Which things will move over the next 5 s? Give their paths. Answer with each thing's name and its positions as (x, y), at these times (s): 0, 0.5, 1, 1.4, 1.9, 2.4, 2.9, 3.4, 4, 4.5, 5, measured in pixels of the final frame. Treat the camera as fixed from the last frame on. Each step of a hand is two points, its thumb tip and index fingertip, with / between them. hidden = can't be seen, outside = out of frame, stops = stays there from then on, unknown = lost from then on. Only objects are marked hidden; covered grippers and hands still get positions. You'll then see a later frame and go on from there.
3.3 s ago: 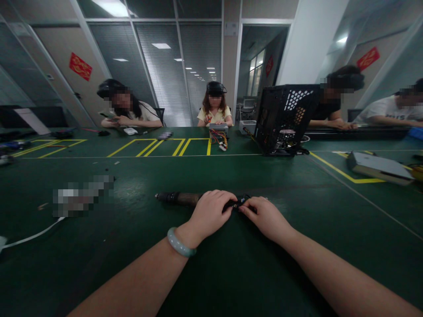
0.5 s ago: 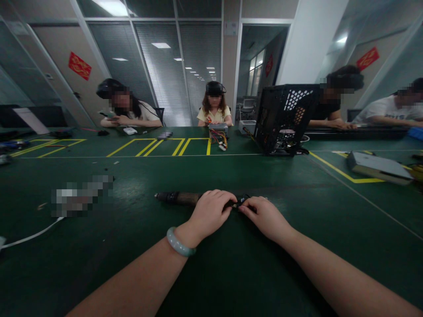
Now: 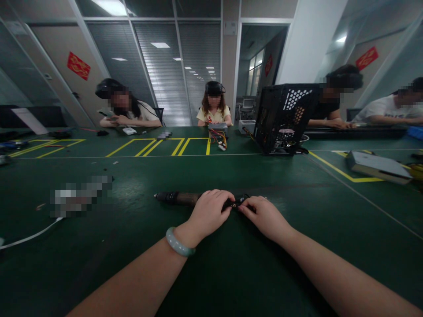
left hand: (230, 207)/(235, 201) (229, 207)/(235, 202) (229, 207)/(235, 202) (229, 207)/(235, 206) (229, 207)/(234, 205) (230, 206)/(235, 203) (229, 207)/(236, 206) (228, 208)/(234, 211) (229, 207)/(235, 206) (229, 207)/(235, 205) (229, 207)/(235, 203)

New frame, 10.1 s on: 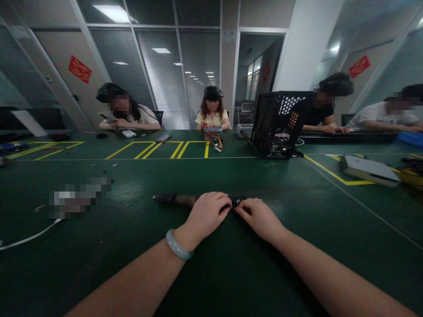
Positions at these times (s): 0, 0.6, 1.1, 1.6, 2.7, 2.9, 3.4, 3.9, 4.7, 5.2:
left hand: (229, 209)/(232, 206) (230, 210)/(233, 208) (231, 211)/(232, 210) (230, 207)/(231, 208) (221, 205)/(231, 202) stops

